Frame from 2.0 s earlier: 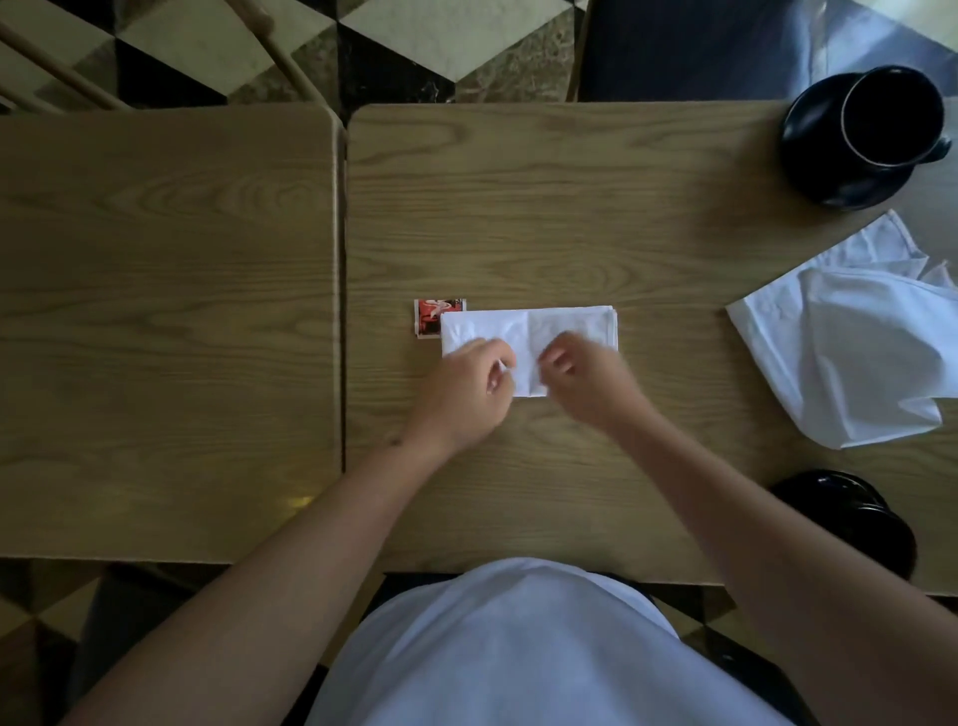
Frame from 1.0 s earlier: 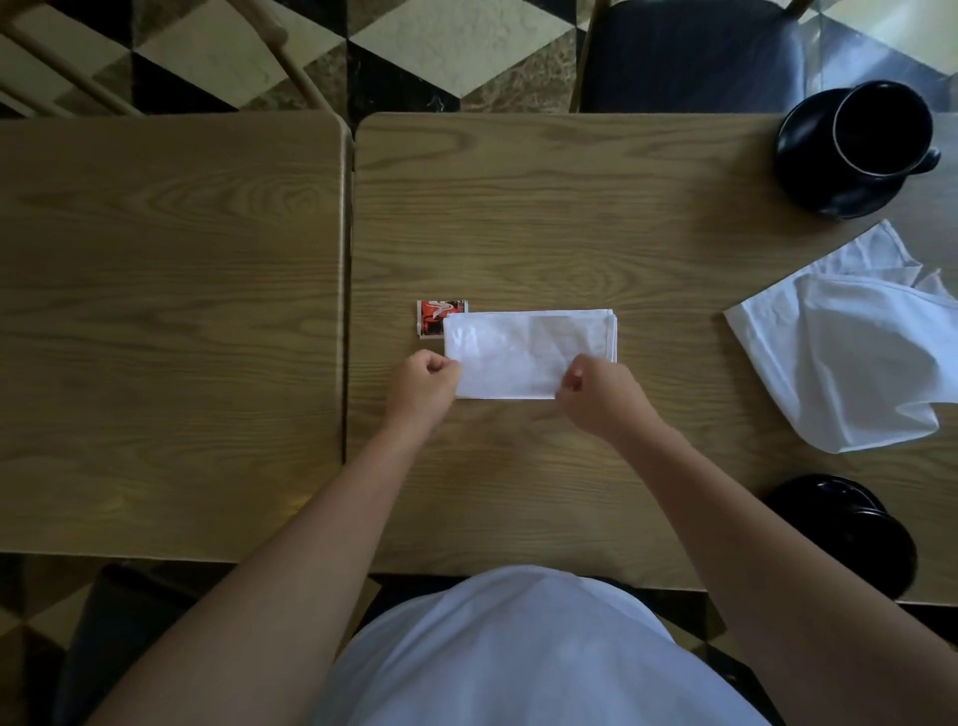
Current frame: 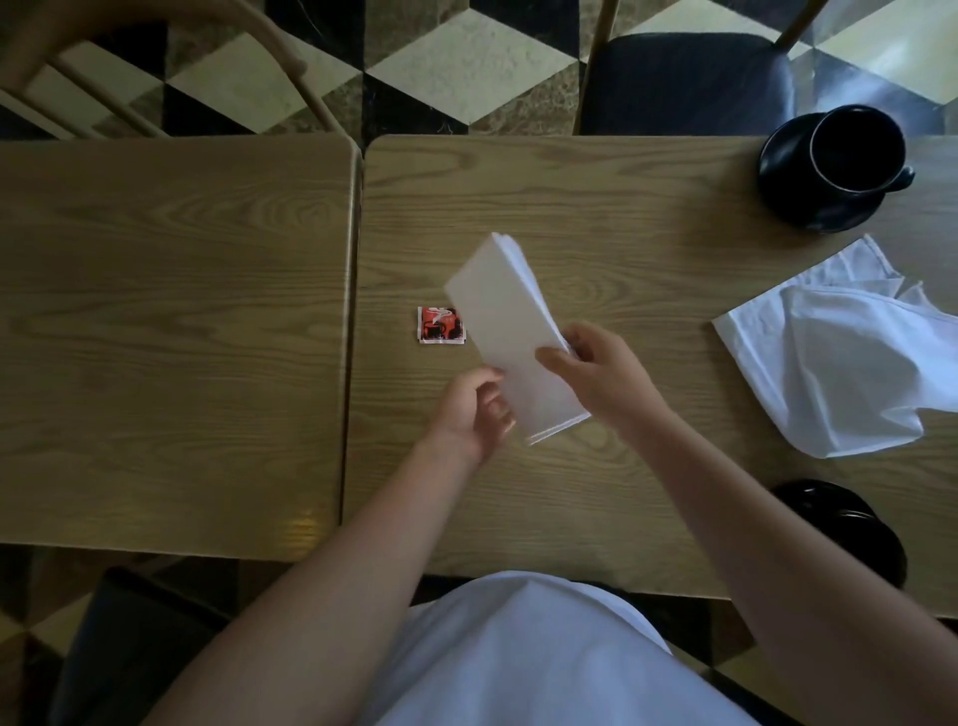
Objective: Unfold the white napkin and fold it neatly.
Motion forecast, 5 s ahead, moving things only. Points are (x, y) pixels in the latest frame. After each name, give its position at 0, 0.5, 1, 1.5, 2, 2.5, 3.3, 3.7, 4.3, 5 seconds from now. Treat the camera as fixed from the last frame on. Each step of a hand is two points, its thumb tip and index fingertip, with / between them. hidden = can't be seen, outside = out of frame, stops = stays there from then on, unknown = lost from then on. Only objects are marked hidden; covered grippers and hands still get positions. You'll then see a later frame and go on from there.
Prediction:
white cloth napkin: (518, 338) (531, 401) (535, 367) (533, 364) (535, 351) (536, 353) (534, 360) (534, 363) (592, 434) (663, 515)
left hand: (510, 381)/(508, 375) (493, 440)/(481, 428) (480, 370)/(502, 372) (509, 329)/(498, 340) (522, 380)/(519, 383) (511, 402)/(516, 385) (509, 387)/(503, 386) (497, 379)/(483, 372) (558, 464)/(549, 459) (633, 551)/(632, 558)
right hand: (542, 354)/(549, 358) (555, 456)/(556, 460) (581, 369)/(567, 370) (565, 341)/(571, 353) (552, 375)/(543, 378) (536, 405)/(513, 394) (553, 400)/(543, 394) (577, 386)/(584, 385) (623, 474)/(625, 478) (727, 566)/(710, 567)

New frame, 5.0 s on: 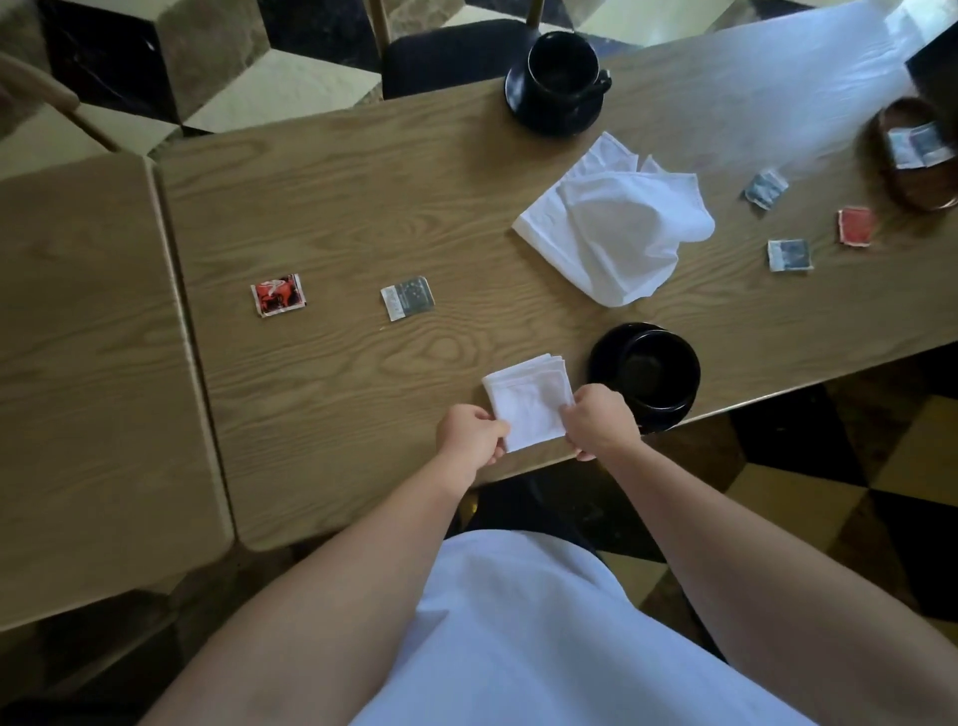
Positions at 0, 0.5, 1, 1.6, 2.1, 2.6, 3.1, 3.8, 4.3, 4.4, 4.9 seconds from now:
white cloth napkin: (615, 220) (615, 220) (612, 222) (614, 216) (619, 246) (575, 223) (401, 239) (298, 187) (289, 150) (315, 208) (374, 299)
left hand: (502, 430)/(501, 435) (503, 356)/(493, 368) (601, 240)/(597, 246) (602, 221)/(603, 218) (607, 257)/(610, 250) (558, 304)/(570, 267) (374, 318)/(382, 290) (133, 136)/(118, 143) (60, 184)/(70, 161) (121, 268)/(134, 253) (244, 442)/(254, 445)
right hand: (579, 413)/(569, 422) (573, 384)/(575, 392) (671, 203)/(693, 221) (653, 277)/(631, 272) (645, 274)/(631, 283) (589, 239)/(581, 249) (380, 164)/(393, 214) (354, 44)/(314, 42) (432, 121)/(411, 91) (462, 218)/(447, 198) (517, 353)/(520, 359)

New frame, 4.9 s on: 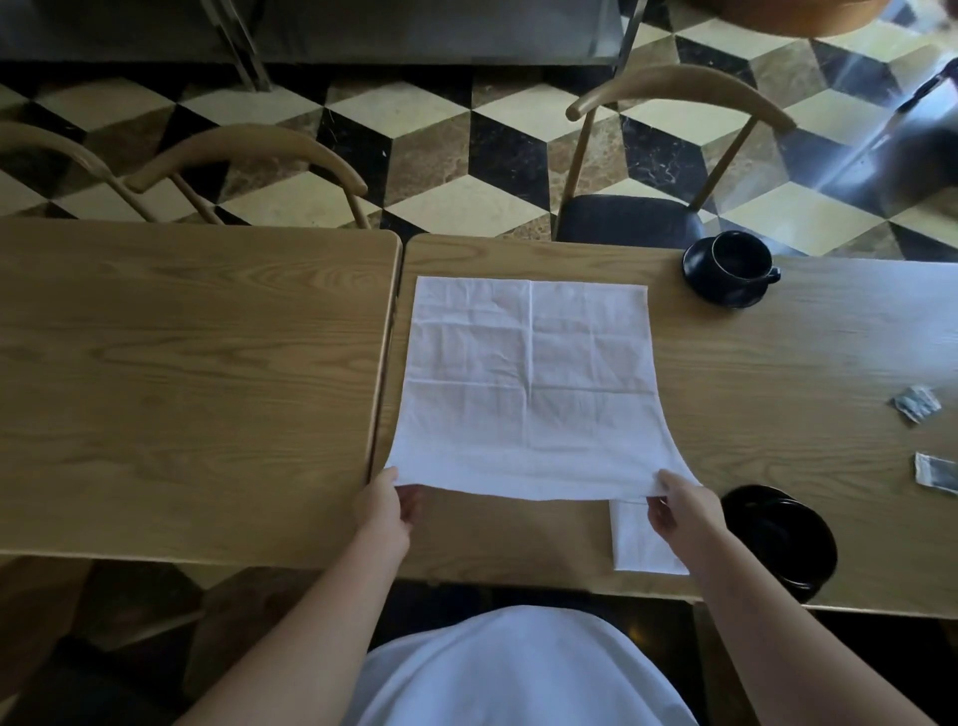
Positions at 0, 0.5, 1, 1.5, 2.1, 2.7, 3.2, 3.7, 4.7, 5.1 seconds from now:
white cloth napkin: (531, 389) (538, 340) (538, 327) (533, 331) (534, 318) (534, 329) (534, 328) (532, 337) (553, 391) (560, 250)
left hand: (402, 472)/(404, 477) (414, 353)/(401, 348) (424, 292)/(421, 293) (425, 286)/(420, 283) (509, 342)/(512, 344) (425, 364)/(434, 380) (426, 356)/(436, 376) (606, 384)/(614, 388) (499, 382)/(513, 374) (520, 202)/(523, 194)
right hand: (656, 477)/(658, 483) (686, 361)/(681, 358) (654, 298)/(649, 308) (637, 289)/(638, 302) (520, 359)/(511, 356) (604, 374)/(594, 373) (632, 371)/(625, 377) (597, 305)/(606, 292) (627, 373)/(610, 371) (633, 215)/(629, 203)

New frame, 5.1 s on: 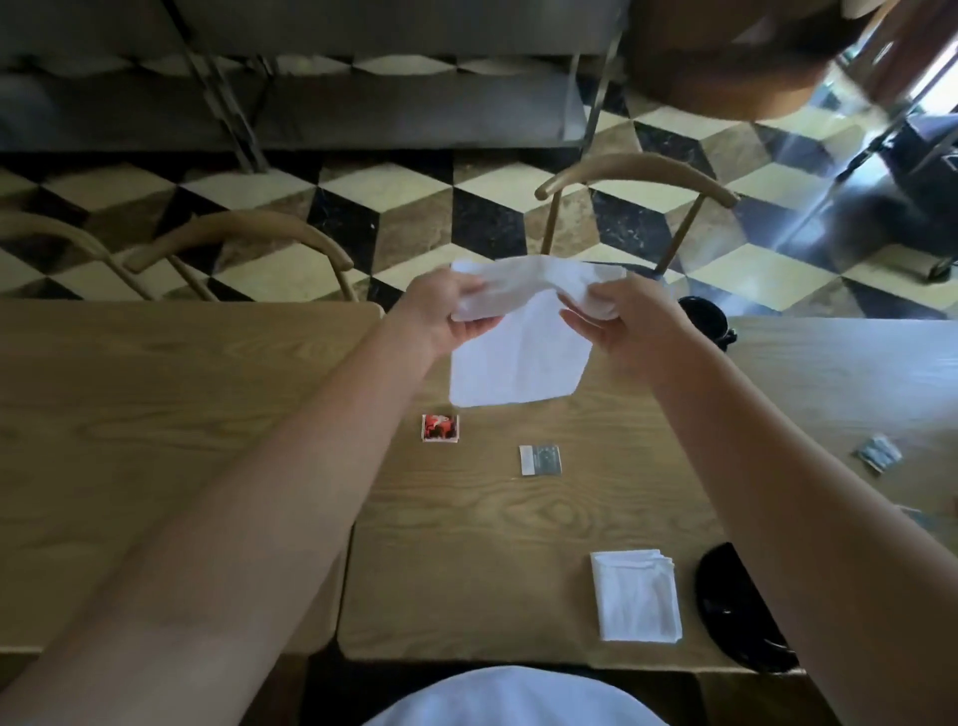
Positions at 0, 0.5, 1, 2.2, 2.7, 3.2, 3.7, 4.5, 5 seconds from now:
white cloth napkin: (524, 326) (506, 390) (507, 450) (505, 400) (504, 393) (503, 400) (503, 401) (516, 484) (519, 459)
left hand: (485, 286)/(489, 278) (448, 410)/(452, 404) (451, 515)/(447, 513) (451, 362)/(448, 366) (495, 436)/(492, 449) (451, 448)/(453, 467) (442, 447)/(438, 454) (458, 539)/(458, 545) (452, 482)/(455, 482)
right hand: (586, 296)/(583, 284) (574, 428)/(569, 427) (580, 522)/(582, 510) (548, 365)/(552, 370) (502, 445)/(495, 444) (547, 457)/(537, 458) (558, 438)/(564, 444) (574, 524)/(584, 539) (584, 477)/(579, 479)

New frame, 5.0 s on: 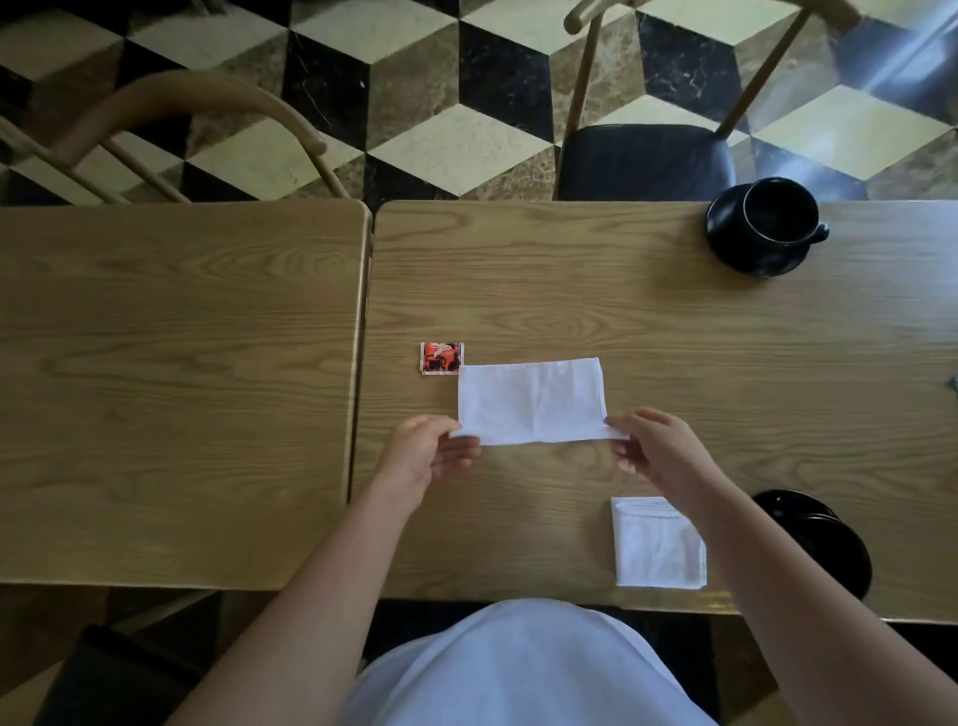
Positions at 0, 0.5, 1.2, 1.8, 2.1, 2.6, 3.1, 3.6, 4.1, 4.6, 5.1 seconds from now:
white cloth napkin: (533, 403) (531, 397) (529, 392) (530, 396) (526, 401) (509, 404) (491, 361) (538, 416) (542, 380) (542, 372) (541, 360)
left hand: (455, 429)/(459, 428) (457, 377)/(462, 386) (511, 413)/(508, 426) (491, 424)/(487, 433) (505, 454)/(517, 464) (536, 456)/(540, 458) (491, 403)/(512, 389) (506, 466)/(502, 456) (492, 368)/(508, 378) (507, 344)/(515, 353) (507, 391)/(525, 391)
right hand: (611, 424)/(605, 426) (604, 374)/(596, 381) (512, 438)/(513, 434) (571, 430)/(567, 433) (550, 384)/(558, 355) (547, 375)/(534, 371) (513, 368)/(523, 358) (560, 473)/(558, 478) (584, 377)/(573, 383) (580, 343)/(574, 353) (543, 384)/(538, 391)

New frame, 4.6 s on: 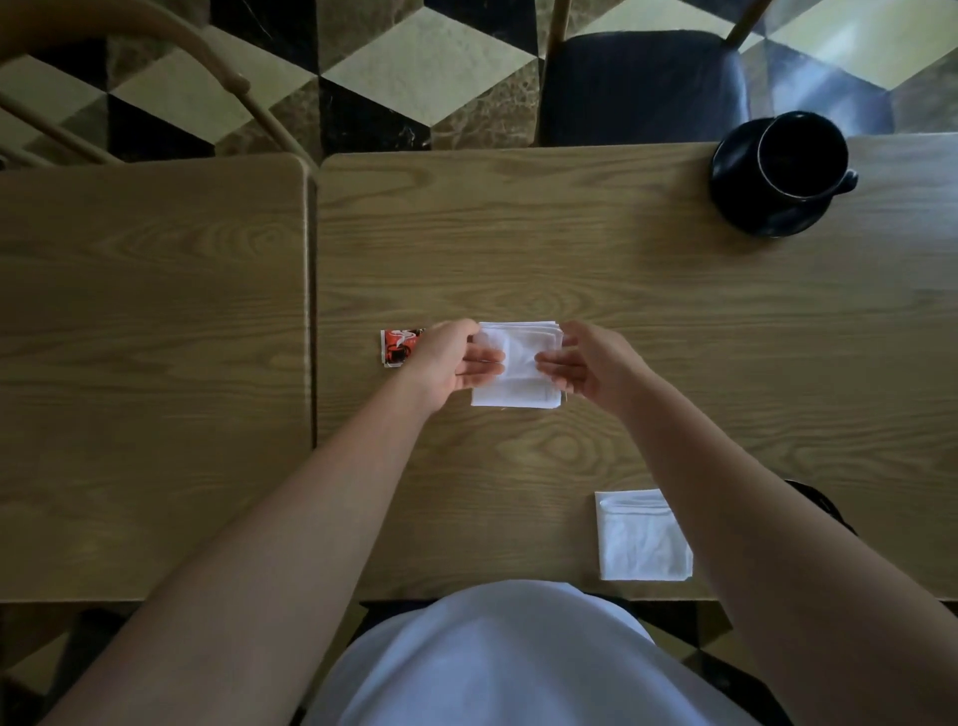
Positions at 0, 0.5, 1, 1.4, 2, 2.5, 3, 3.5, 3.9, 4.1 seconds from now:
white cloth napkin: (518, 364) (515, 351) (515, 354) (532, 365) (548, 377) (713, 385) outside outside (938, 169) (919, 179)
left hand: (477, 333)/(488, 342) (479, 388)/(499, 389) (500, 420)/(489, 391) (471, 410)/(467, 415) (521, 383)/(514, 391) (656, 385)/(652, 345) (894, 328)/(901, 327) (901, 234)/(907, 229) (861, 223)/(862, 222) (846, 235)/(847, 232)
right hand: (560, 328)/(554, 341) (519, 380)/(514, 387) (498, 407)/(496, 389) (541, 409)/(542, 417) (563, 384)/(584, 401) (743, 382)/(724, 392) outside/(956, 291) (945, 203)/(933, 188) (921, 184)/(932, 178) (917, 189)/(913, 195)

